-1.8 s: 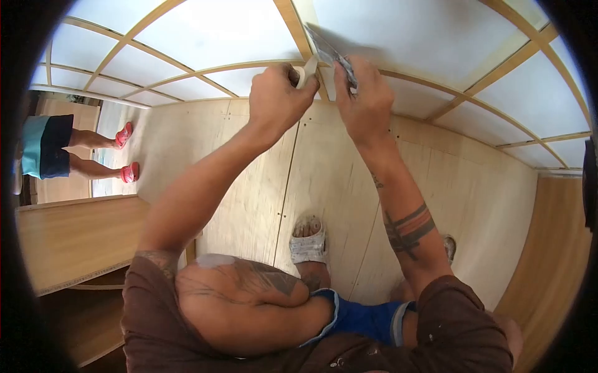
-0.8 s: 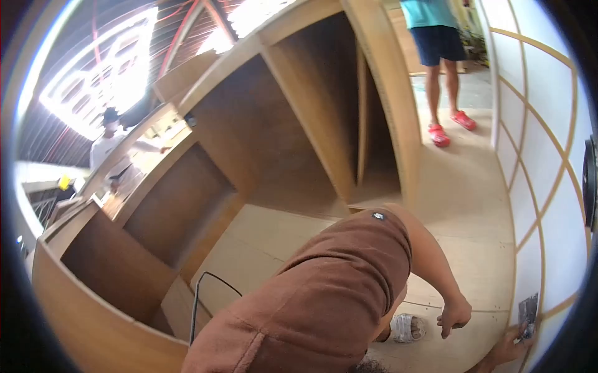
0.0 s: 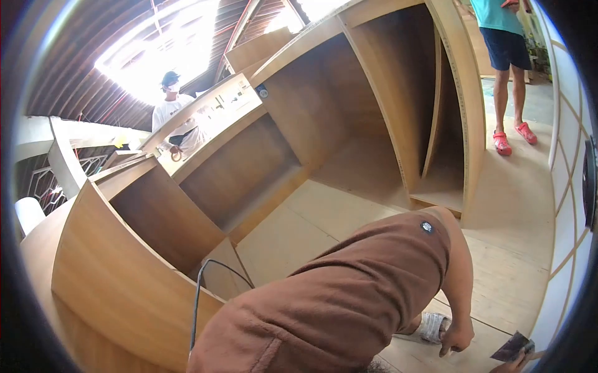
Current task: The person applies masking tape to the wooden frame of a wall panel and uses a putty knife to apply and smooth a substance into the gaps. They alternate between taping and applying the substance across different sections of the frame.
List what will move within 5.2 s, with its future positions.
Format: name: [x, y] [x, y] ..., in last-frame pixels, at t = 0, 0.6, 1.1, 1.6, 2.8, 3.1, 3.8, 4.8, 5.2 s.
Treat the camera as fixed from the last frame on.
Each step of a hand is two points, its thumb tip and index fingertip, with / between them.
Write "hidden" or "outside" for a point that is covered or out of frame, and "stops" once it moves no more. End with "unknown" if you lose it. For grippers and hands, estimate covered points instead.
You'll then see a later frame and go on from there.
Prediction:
roll of masking tape: hidden hidden hidden hidden hidden [465, 352] [485, 343] [492, 337] [490, 336]
metal putty knife: [512, 349] [499, 358] [496, 363] [493, 369] [488, 371] outside [482, 368] [481, 365] [481, 362]
left hand: [435, 354]/[443, 341] [436, 353]/[444, 339] [439, 351]/[448, 337] [439, 351]/[448, 338] [448, 361]/[454, 348] [448, 359]/[453, 347] [473, 354]/[477, 341] [485, 344]/[481, 336] [488, 340]/[482, 335]
right hand: [520, 353]/[526, 346] [517, 356]/[512, 351] [517, 356]/[508, 354] [514, 362]/[506, 361] [508, 359]/[512, 353] [508, 358]/[512, 351] [504, 348]/[510, 339] [501, 341]/[498, 335] [503, 337]/[501, 330]

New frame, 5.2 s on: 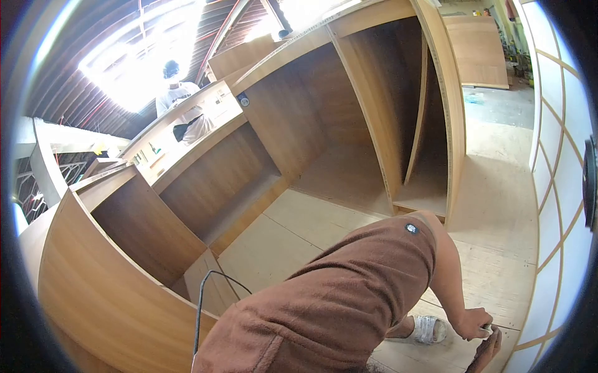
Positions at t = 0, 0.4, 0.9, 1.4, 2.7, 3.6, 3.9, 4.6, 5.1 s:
metal putty knife: [478, 355] [476, 352] [475, 355] [475, 355] [474, 356] [469, 365] stops
right hand: [498, 329]/[494, 323] [498, 325]/[495, 319] [493, 327]/[488, 327] [489, 330]/[486, 333] [488, 333]/[484, 335] [488, 334]/[485, 337] [484, 337]/[483, 339] stops

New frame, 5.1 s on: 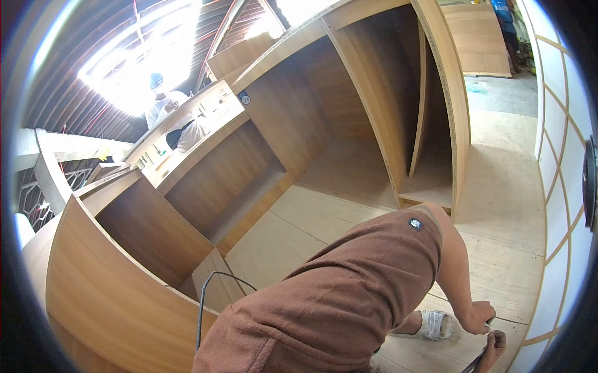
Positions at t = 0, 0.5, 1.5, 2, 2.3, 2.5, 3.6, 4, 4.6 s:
roll of masking tape: [488, 325] [488, 325] [488, 323] [489, 325] [490, 328] [489, 326] [491, 329] [490, 333] [493, 348]
metal putty knife: [477, 361] [476, 362] [478, 359] [477, 360] [480, 363] [478, 364] [483, 360] [481, 361] outside
left hand: [484, 330]/[482, 323] [483, 330]/[482, 322] [477, 330]/[482, 320] [478, 332]/[484, 321] [478, 334]/[485, 323] [477, 334]/[484, 324] [480, 335]/[487, 324] [473, 342]/[478, 335] [489, 352]/[488, 346]
right hand: [491, 336]/[492, 335] [490, 337]/[493, 334] [493, 334]/[497, 330] [494, 334]/[500, 325] [495, 335]/[500, 327] [494, 335]/[497, 329] [496, 338]/[500, 333] [501, 336]/[504, 333] [511, 350]/[512, 351]

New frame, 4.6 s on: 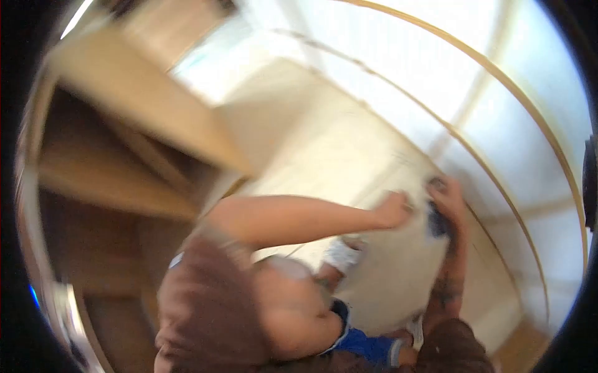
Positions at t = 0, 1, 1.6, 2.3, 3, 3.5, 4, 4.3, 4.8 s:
roll of masking tape: [412, 202] [439, 193] [430, 207] [421, 188] [419, 190] [426, 174] [428, 168] [426, 164] [429, 161]
metal putty knife: [436, 216] [441, 231] [444, 235] [435, 202] [439, 194] [435, 179] [435, 171] [434, 167] [432, 164]
left hand: [414, 208]/[406, 206] [443, 197]/[435, 197] [422, 222]/[426, 213] [425, 196]/[421, 193] [417, 201]/[419, 193] [426, 183]/[429, 177] [430, 177]/[433, 169] stops
right hand: [429, 185]/[431, 181] [458, 200]/[460, 198] [462, 203]/[464, 203] [452, 170]/[454, 168] [453, 159]/[460, 154] [456, 147]/[457, 145] [455, 141]/[461, 146] stops

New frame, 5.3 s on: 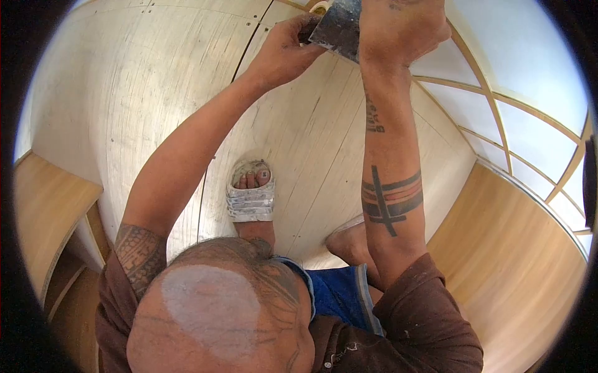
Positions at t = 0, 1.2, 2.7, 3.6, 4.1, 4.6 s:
roll of masking tape: [319, 13] [325, 14] [333, 12] [317, 37] [307, 66] [304, 81]
metal putty knife: [338, 30] [345, 48] [342, 46] [348, 49] stops
left hand: [325, 41]/[327, 24] [330, 32]/[333, 23] [345, 5]/[343, 12] [325, 26]/[319, 36] [315, 59]/[310, 70] [317, 83]/[307, 91]
right hand: outside outside/[389, 7] outside stops

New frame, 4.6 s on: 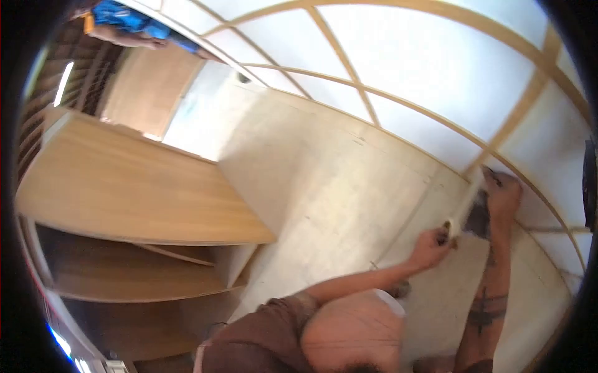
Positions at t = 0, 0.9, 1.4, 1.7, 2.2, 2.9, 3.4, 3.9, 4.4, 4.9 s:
roll of masking tape: [449, 233] [451, 232] [453, 224] [456, 225] [456, 226] [456, 228] [458, 226] [457, 221] [457, 218] [458, 215]
metal putty knife: [477, 216] [474, 221] [473, 220] [473, 224] [473, 270] [478, 253] [470, 235] [466, 228] stops
left hand: [457, 236]/[450, 240] [458, 229]/[458, 230] [456, 224]/[456, 222] [458, 224]/[457, 222] [460, 226]/[458, 223] [461, 225]/[462, 227] [462, 222]/[462, 225] [460, 215]/[462, 220] [459, 214]/[461, 219] [464, 211]/[463, 216]
right hand: [485, 168]/[493, 175] [480, 177]/[488, 184] [480, 179]/[486, 181] [480, 184]/[487, 181] [479, 240]/[475, 250] [487, 199]/[478, 213] [473, 180]/[474, 196] stops

